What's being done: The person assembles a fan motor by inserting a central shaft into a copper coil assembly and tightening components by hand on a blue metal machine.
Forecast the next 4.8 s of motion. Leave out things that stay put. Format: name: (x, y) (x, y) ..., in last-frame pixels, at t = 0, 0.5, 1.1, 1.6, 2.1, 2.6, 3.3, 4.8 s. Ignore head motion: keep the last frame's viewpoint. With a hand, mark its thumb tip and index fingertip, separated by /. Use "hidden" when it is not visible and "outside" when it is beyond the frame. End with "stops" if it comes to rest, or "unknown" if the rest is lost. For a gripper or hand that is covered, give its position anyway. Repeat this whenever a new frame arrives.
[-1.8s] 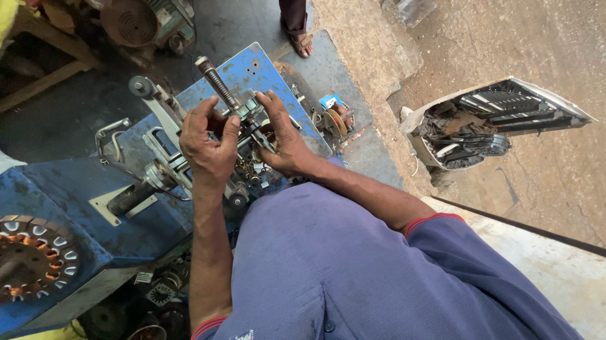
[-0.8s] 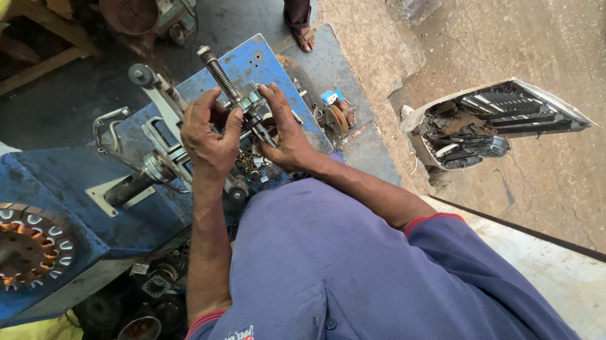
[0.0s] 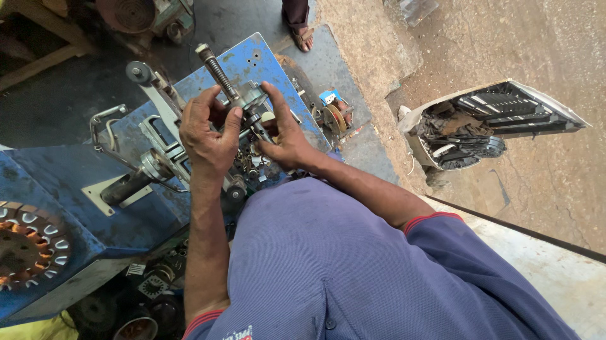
left hand: (238, 108)/(220, 88) (237, 108)/(219, 87) (235, 110)/(215, 90) (235, 108)/(215, 87) (236, 109)/(218, 88) (217, 114)/(213, 93) (222, 117)/(209, 92) (224, 117)/(209, 93)

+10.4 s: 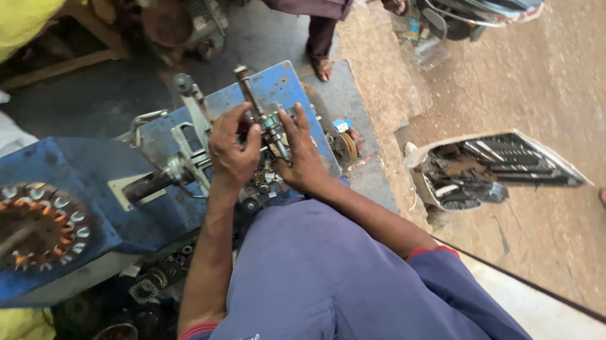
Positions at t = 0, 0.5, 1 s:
green metal wheel on spring-loaded shaft: (270, 123) (281, 116) (280, 119)
right hand: (280, 160)/(284, 111) (283, 155)/(301, 104) (282, 158)/(302, 104)

